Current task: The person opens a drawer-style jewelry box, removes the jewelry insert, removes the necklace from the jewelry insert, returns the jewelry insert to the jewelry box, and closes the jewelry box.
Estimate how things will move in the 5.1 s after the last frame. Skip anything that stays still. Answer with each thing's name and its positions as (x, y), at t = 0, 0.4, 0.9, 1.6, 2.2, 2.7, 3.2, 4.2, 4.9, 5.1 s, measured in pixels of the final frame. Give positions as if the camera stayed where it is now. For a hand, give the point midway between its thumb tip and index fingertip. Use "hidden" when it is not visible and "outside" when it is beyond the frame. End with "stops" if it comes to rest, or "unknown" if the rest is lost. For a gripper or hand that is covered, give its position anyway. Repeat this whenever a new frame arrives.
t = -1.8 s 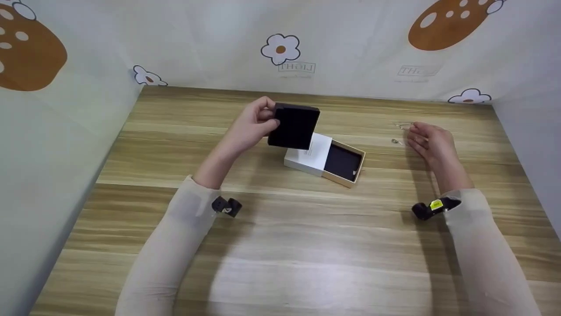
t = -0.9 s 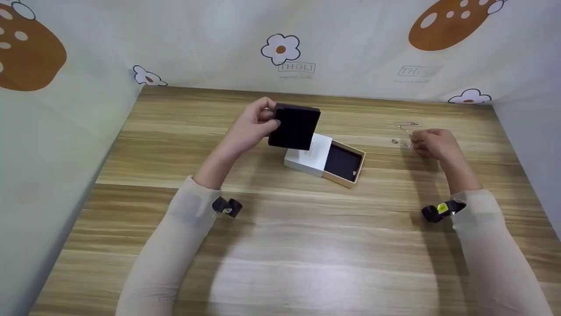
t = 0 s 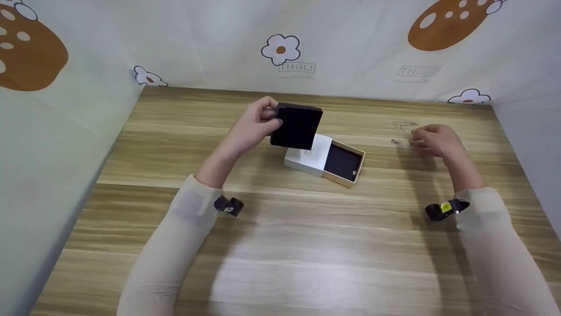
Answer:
black square jewelry insert: (296, 126) (298, 127) (298, 127) (307, 124) (316, 122) (322, 123) (327, 126) (350, 131) (354, 146) (352, 147)
left hand: (277, 120) (279, 121) (279, 120) (288, 118) (298, 115) (304, 116) (309, 119) (310, 146) (306, 150) (306, 150)
right hand: (409, 135) (404, 132) (395, 129) (380, 125) (357, 123) (343, 121) (338, 124) (362, 130) (363, 139) (361, 140)

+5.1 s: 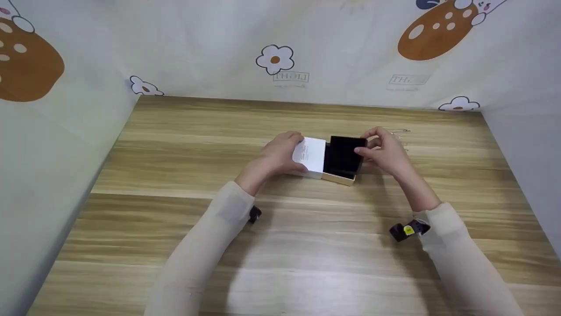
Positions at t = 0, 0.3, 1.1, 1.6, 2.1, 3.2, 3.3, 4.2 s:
black square jewelry insert: (346, 154) (342, 157) (342, 157) (341, 157) (339, 157) (336, 159) stops
right hand: (355, 147) (351, 151) (347, 158) (345, 161) (338, 162) (327, 162) stops

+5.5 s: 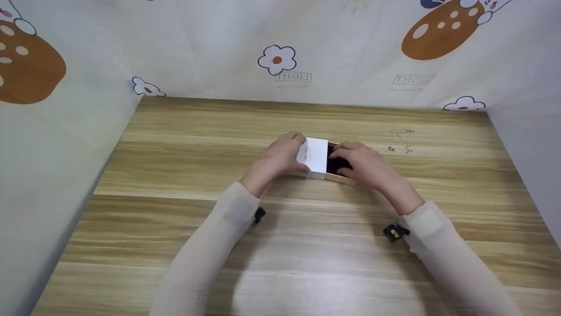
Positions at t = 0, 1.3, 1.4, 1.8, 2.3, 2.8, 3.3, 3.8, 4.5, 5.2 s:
right hand: (330, 166) (349, 162) stops

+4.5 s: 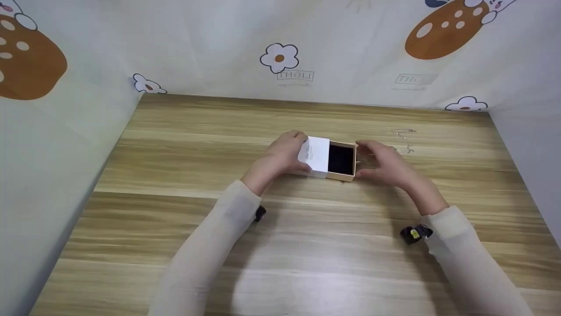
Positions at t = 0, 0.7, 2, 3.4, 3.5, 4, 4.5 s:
right hand: (353, 161) (352, 166) (347, 164) (339, 163) (339, 163) (336, 162) (332, 161)

